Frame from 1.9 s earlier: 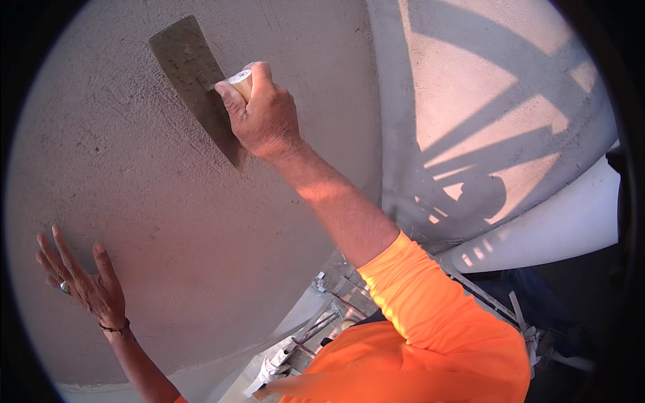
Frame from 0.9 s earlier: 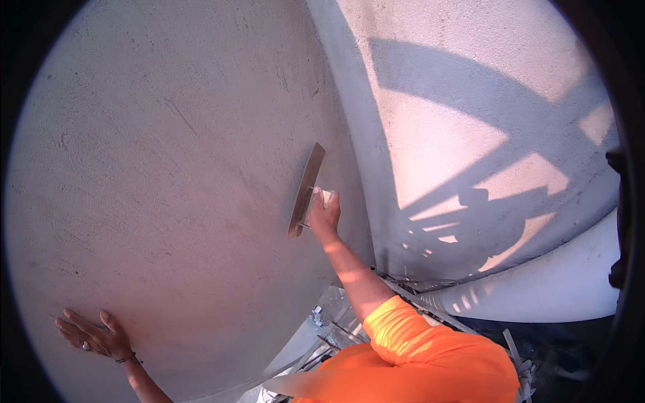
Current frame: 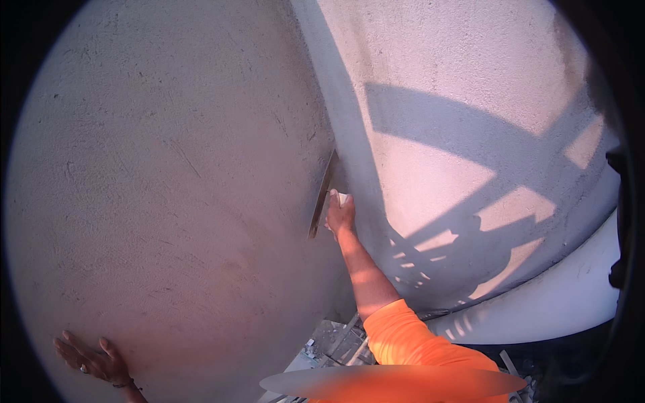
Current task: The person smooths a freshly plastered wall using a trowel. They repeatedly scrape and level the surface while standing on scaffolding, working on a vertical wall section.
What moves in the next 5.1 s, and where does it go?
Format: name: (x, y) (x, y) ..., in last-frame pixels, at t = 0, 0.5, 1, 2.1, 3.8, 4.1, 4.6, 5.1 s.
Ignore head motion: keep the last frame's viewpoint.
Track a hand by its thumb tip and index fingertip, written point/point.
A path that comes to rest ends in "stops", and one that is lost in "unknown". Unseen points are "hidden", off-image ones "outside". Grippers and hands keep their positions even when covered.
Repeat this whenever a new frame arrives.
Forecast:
steel plastering trowel with wooden handle: (326, 194) (282, 10) (316, 51) outside (296, 214) (308, 224) (312, 191) (306, 242)
left hand: (99, 338)/(66, 331) (98, 338)/(65, 333) (97, 339)/(67, 331) (96, 340)/(66, 335) (120, 313)/(80, 301) (119, 314)/(76, 302) (119, 317)/(79, 307) (121, 317)/(83, 307)
right hand: (333, 189)/(336, 198) outside (321, 34)/(341, 28) outside (311, 227)/(322, 221) (314, 223)/(320, 230) (324, 199)/(329, 207) (320, 246)/(325, 252)

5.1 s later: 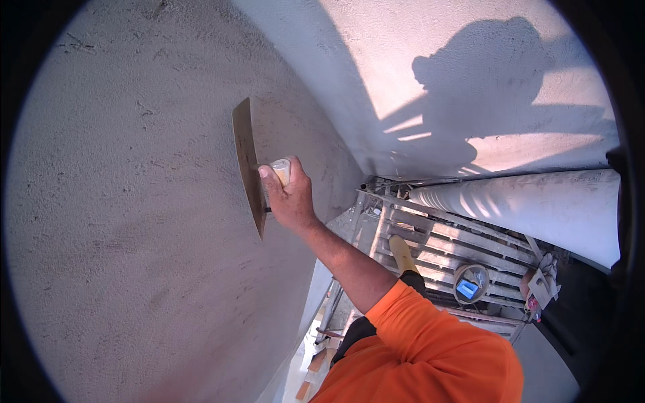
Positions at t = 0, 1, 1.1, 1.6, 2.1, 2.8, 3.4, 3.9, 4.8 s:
steel plastering trowel with wooden handle: (253, 169) (233, 238) (261, 229) (171, 294) (216, 293) (187, 352) (169, 389) (214, 289) (288, 160)
right hand: (274, 166)/(287, 169) (254, 238)/(266, 236) (268, 229)/(279, 232) (203, 302)/(216, 289) (227, 305)/(239, 296) (207, 360)/(212, 347) (194, 385)/(196, 374) (227, 297)/(241, 283) (299, 161)/(308, 166)

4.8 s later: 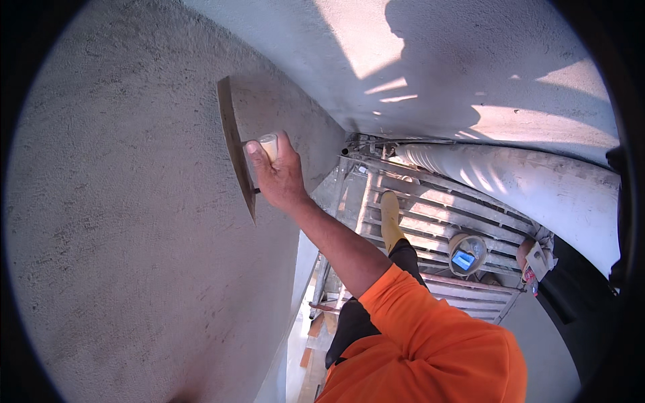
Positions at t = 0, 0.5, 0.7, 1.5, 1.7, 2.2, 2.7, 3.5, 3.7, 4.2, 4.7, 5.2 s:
steel plastering trowel with wooden handle: (239, 148) (266, 124) (273, 115) hidden hidden hidden hidden hidden hidden hidden hidden hidden
left hand: outside outside outside (172, 376)/(148, 401) stops
right hand: (253, 149)/(267, 151) (277, 121)/(286, 129) (278, 111)/(289, 118) unknown

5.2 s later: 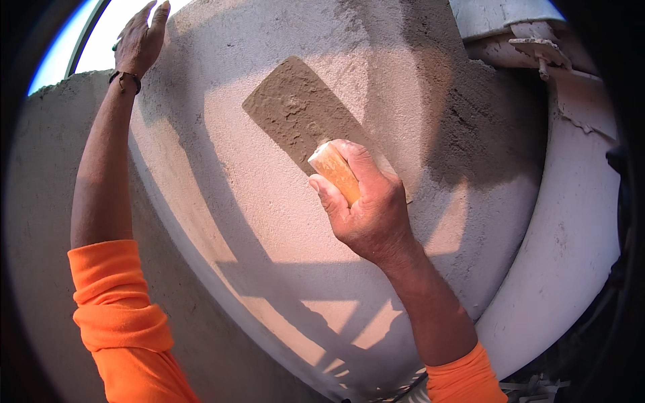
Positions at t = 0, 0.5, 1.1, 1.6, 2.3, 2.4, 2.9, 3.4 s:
steel plastering trowel with wooden handle: (317, 136) (309, 122) outside (232, 24) (186, 126) (181, 118) (193, 195) (292, 25)
left hand: (161, 16)/(147, 12) (108, 172)/(99, 144) (83, 329)/(67, 310) unknown
right hand: (319, 182)/(334, 148) (298, 154)/(313, 131) outside (211, 38)/(235, 22) (186, 151)/(194, 129) (179, 144)/(187, 123) (196, 221)/(203, 207) (278, 44)/(300, 19)

